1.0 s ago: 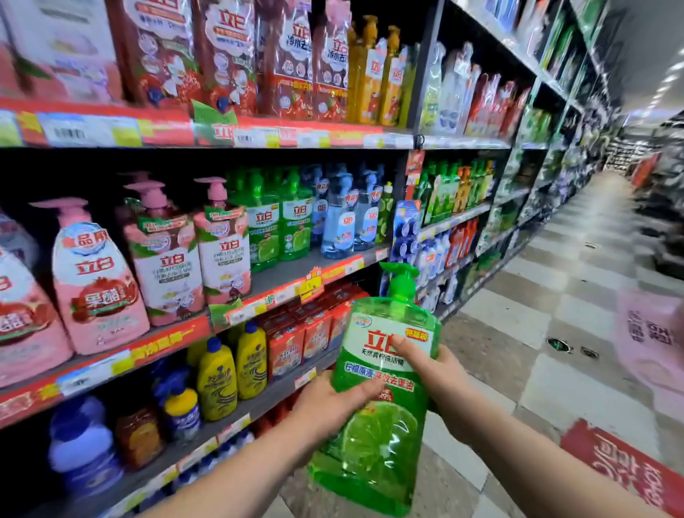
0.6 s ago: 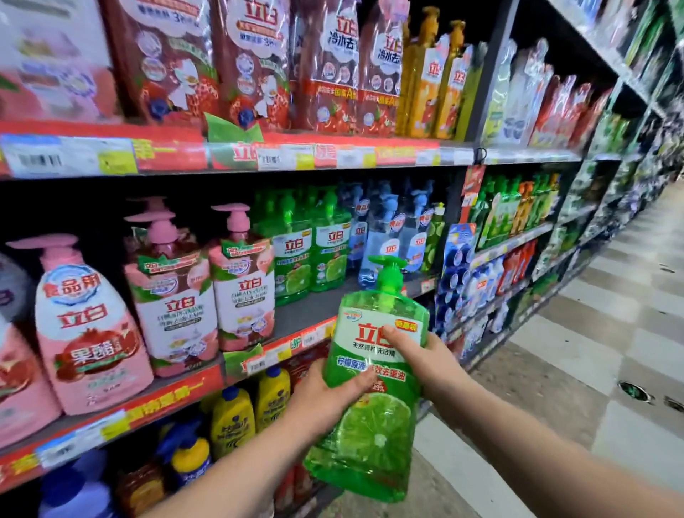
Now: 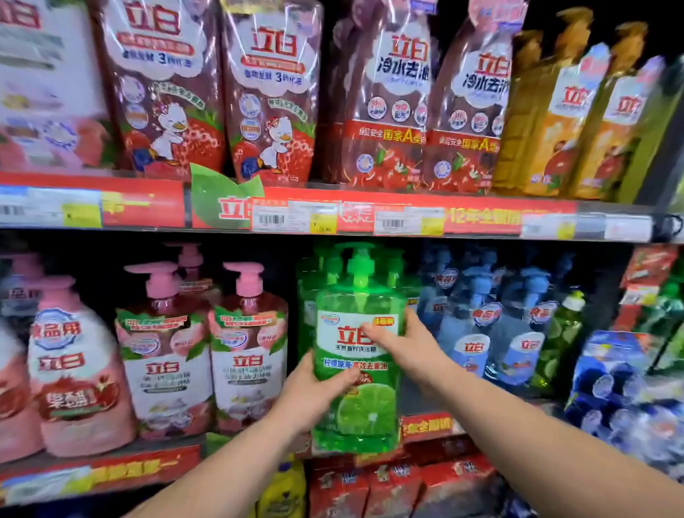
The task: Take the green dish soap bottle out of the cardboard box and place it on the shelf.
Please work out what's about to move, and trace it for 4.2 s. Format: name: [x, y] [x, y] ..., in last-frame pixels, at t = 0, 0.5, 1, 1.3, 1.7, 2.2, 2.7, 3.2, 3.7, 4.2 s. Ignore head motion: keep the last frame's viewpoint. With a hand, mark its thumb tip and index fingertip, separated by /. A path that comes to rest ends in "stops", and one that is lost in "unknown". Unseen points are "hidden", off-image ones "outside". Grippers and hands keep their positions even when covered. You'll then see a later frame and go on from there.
green dish soap pump bottle: [358, 358] [347, 350] [336, 347] [336, 343] [338, 345] [338, 345] hidden hidden hidden hidden
left hand: [361, 371]/[341, 352] [348, 374]/[326, 348] [340, 370]/[311, 347] [338, 367]/[306, 345] [339, 374]/[301, 354] outside unknown
right hand: [359, 330]/[374, 314] [353, 345]/[363, 322] [342, 362]/[354, 325] [343, 361]/[353, 325] [353, 360]/[371, 312] outside unknown

